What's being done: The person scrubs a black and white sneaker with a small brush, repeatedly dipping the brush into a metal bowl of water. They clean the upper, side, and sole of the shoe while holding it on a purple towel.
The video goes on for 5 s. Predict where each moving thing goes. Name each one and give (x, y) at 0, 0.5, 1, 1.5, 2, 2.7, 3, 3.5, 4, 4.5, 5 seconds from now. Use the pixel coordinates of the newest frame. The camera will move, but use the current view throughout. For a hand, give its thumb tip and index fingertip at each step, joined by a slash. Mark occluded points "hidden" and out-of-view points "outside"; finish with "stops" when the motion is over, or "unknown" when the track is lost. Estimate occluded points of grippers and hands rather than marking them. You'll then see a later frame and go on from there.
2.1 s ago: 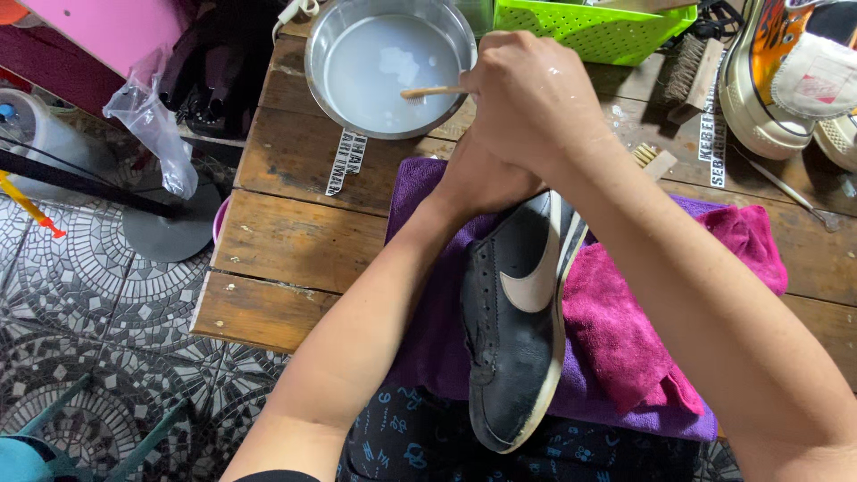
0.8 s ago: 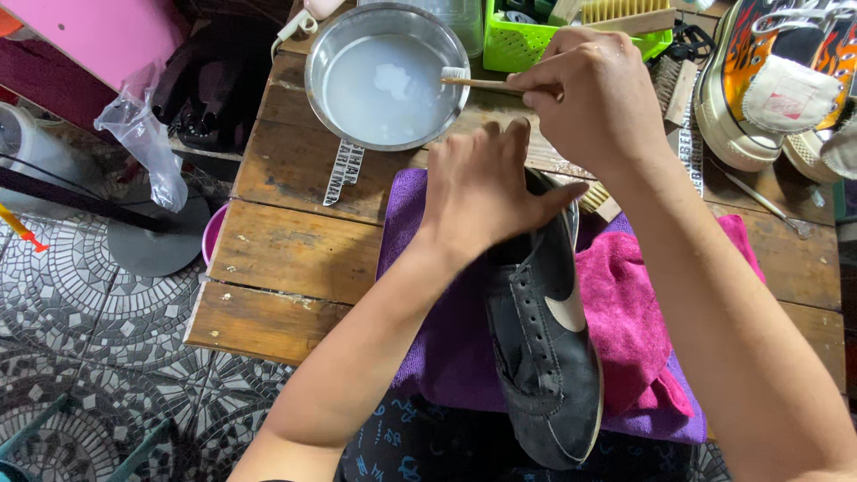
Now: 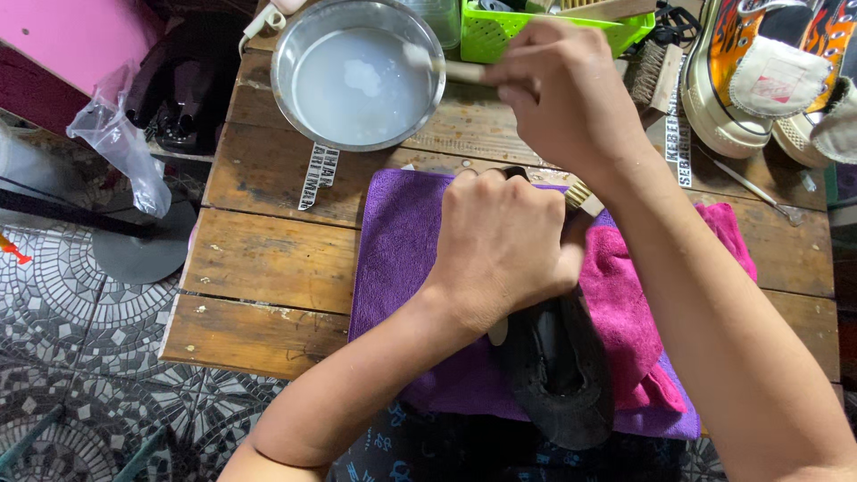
black and white sneaker: (552, 319) (555, 296) (536, 203) (535, 201) (534, 198) (533, 197) (534, 193) (533, 196) stops
wooden toothbrush: (479, 72) (484, 80) (637, 127) (614, 255) (599, 253) (587, 261) (585, 259) (604, 235) (582, 275) (612, 218) (592, 266)
left hand: (568, 242)/(537, 226) (588, 245)/(551, 248) (538, 151)/(517, 167) (553, 155)/(508, 164) (552, 159)/(515, 165) (548, 156)/(504, 161) stops
right hand: (505, 87)/(479, 75) (514, 90)/(489, 84) (657, 136)/(641, 125) (593, 277)/(630, 248) (563, 282)/(611, 244) (563, 284)/(602, 257) (560, 288)/(602, 256) (577, 258)/(623, 233) (536, 317)/(591, 279) (580, 235)/(629, 216) (565, 301)/(599, 270)

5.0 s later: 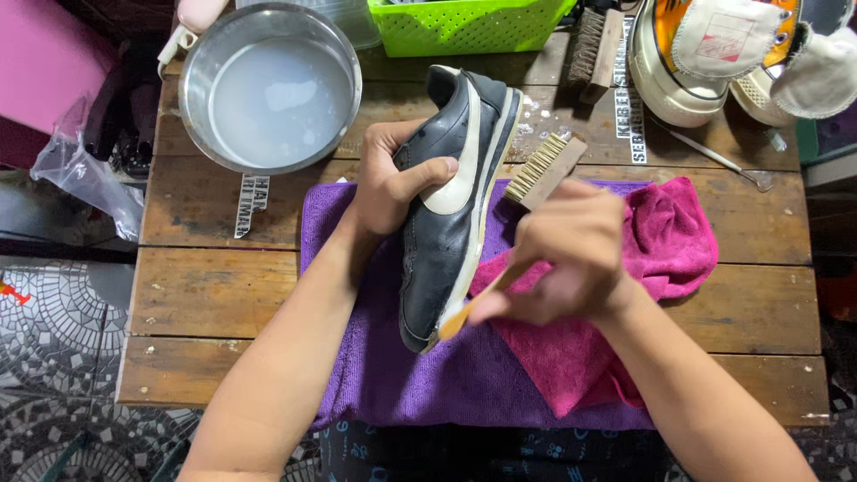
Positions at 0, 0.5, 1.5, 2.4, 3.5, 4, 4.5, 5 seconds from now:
wooden toothbrush: (503, 278) (513, 245) (493, 298) (502, 279) (515, 232) (519, 236) (524, 202) (524, 216)
right hand: (470, 323)/(517, 279) (484, 280)/(534, 240) (441, 348)/(517, 298) (461, 326)/(519, 279) (481, 259)/(538, 227) (475, 250)/(527, 223) (495, 204)/(549, 190) (493, 211)/(544, 201)

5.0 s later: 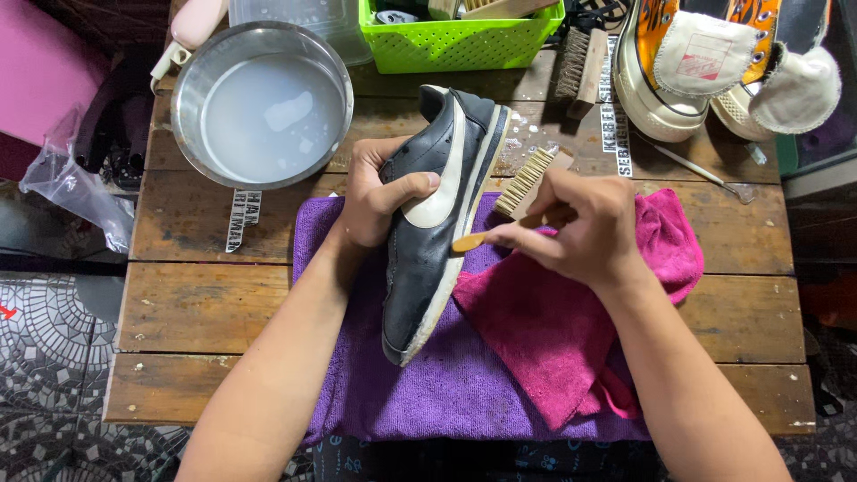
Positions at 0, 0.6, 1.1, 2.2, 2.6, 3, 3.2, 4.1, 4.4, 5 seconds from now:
wooden toothbrush: (512, 229) (521, 214) (532, 173) (501, 255) (497, 256) (507, 245) (480, 277) (483, 302) (459, 324) (503, 264)
left hand: (437, 179)/(420, 185) (436, 177)/(421, 185) (440, 177)/(422, 185) (440, 177)/(424, 184) (436, 177)/(423, 183) (439, 175)/(420, 184) (434, 173)/(418, 179) (438, 178)/(400, 189) (439, 180)/(399, 190) (436, 175)/(405, 187)
right hand: (481, 225)/(531, 215) (498, 213)/(532, 206) (521, 168)/(556, 175) (471, 265)/(513, 239) (470, 264)/(507, 242) (472, 266)/(511, 238) (451, 296)/(488, 269) (444, 334)/(495, 299) (412, 365)/(472, 320) (474, 294)/(514, 260)

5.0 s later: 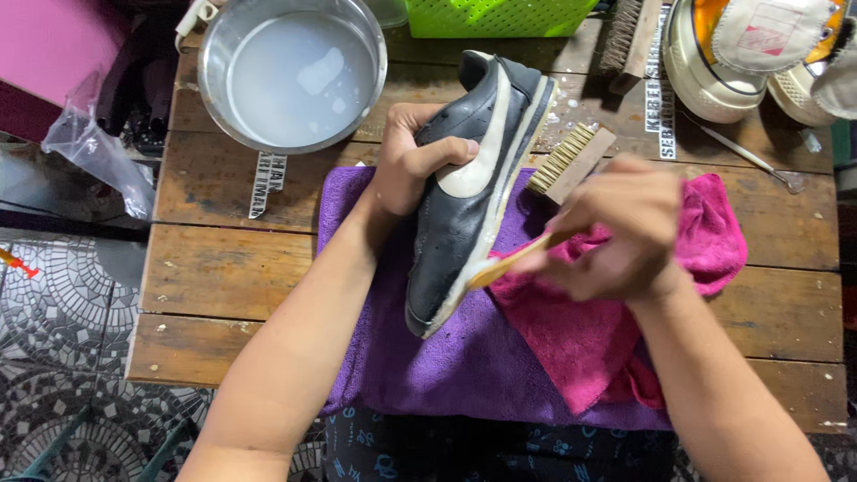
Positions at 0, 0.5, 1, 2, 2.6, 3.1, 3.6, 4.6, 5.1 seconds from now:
wooden toothbrush: (544, 242) (507, 279) (534, 242) (525, 251) (524, 260) (533, 256) (493, 302) (493, 311) (535, 271)
left hand: (474, 146)/(440, 159) (472, 149)/(435, 158) (473, 149)/(437, 158) (475, 146)/(459, 154) (475, 146)/(435, 156) stops
right hand: (512, 272)/(554, 239) (468, 312)/(521, 276) (508, 265)/(553, 239) (482, 273)/(527, 238) (491, 292)/(528, 264) (499, 282)/(545, 255) (442, 336)/(511, 302) (442, 347)/(516, 317) (484, 306)/(546, 277)

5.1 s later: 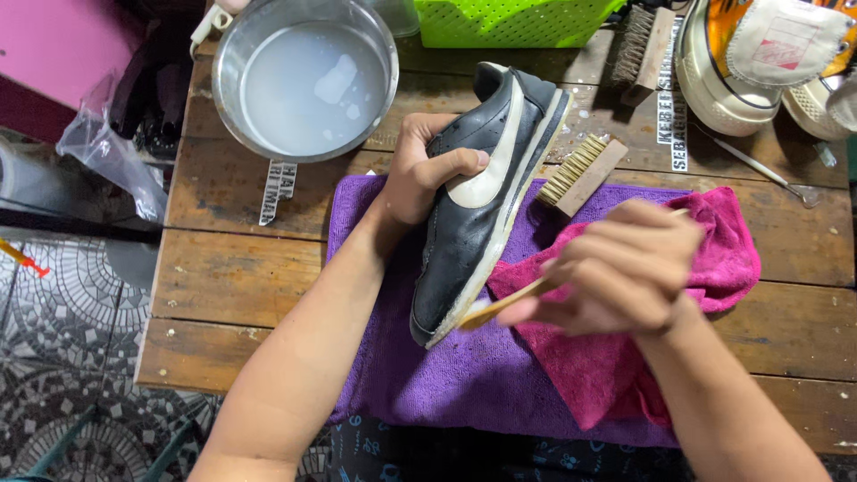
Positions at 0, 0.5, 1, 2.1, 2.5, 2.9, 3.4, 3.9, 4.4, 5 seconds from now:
black and white sneaker: (479, 204) (483, 207) (479, 207) (480, 209) (481, 209) (480, 209) (480, 210) (482, 207) (467, 218) (488, 218)
wooden toothbrush: (546, 284) (581, 231) (560, 239) (563, 200) (580, 176) (566, 213) (565, 203) (617, 133) (388, 86) (362, 113)
left hand: (484, 158)/(447, 169) (489, 161)/(449, 169) (485, 161)/(468, 167) (486, 162)/(467, 168) (487, 162)/(468, 167) (486, 162)/(467, 168) (487, 163)/(467, 170) (489, 161)/(449, 169) (472, 148)/(464, 154) (490, 147)/(489, 97)
right hand: (495, 319)/(557, 290) (548, 252)/(598, 229) (525, 256)/(566, 233) (550, 197)/(590, 194) (565, 170)/(603, 176) (548, 208)/(580, 202) (547, 196)/(584, 189) (606, 126)/(657, 151) (404, 91)/(395, 81) (386, 106)/(408, 121)

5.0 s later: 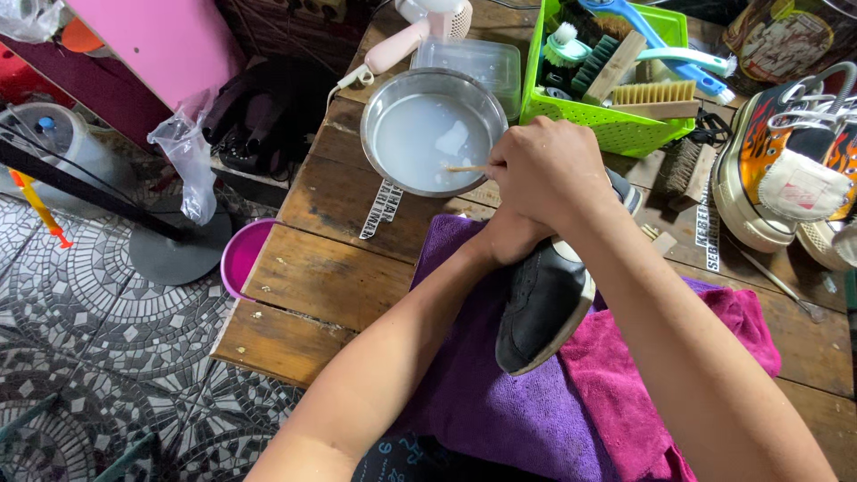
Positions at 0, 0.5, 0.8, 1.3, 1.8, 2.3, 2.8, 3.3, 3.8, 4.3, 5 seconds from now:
black and white sneaker: (556, 274) (557, 271) (559, 271) (559, 269) (559, 267) (563, 263) (573, 274) (541, 295) (522, 290) (519, 287) (526, 284)
wooden toothbrush: (482, 169) (513, 161) (526, 163) (531, 158) (538, 148) (691, 168) (656, 342) (687, 299) (656, 266) (623, 269) (636, 253)
left hand: (573, 216)/(573, 179) (578, 219)/(579, 174) (580, 221)/(584, 212) (577, 224)/(570, 231) (582, 224)/(550, 229) (576, 224)/(536, 225) (591, 234)/(556, 235) (565, 249)/(547, 255) (571, 221)/(567, 230) (577, 238)/(564, 231) (588, 233)/(574, 227)
right hand: (501, 167)/(521, 182) (519, 161)/(515, 163) (537, 164)/(529, 159) (545, 163)/(542, 151) (552, 152)/(545, 142) (694, 191)/(688, 186) (668, 357)/(677, 351) (683, 292)/(688, 305) (655, 261)/(664, 268) (614, 261)/(637, 262) (633, 246)/(657, 256)

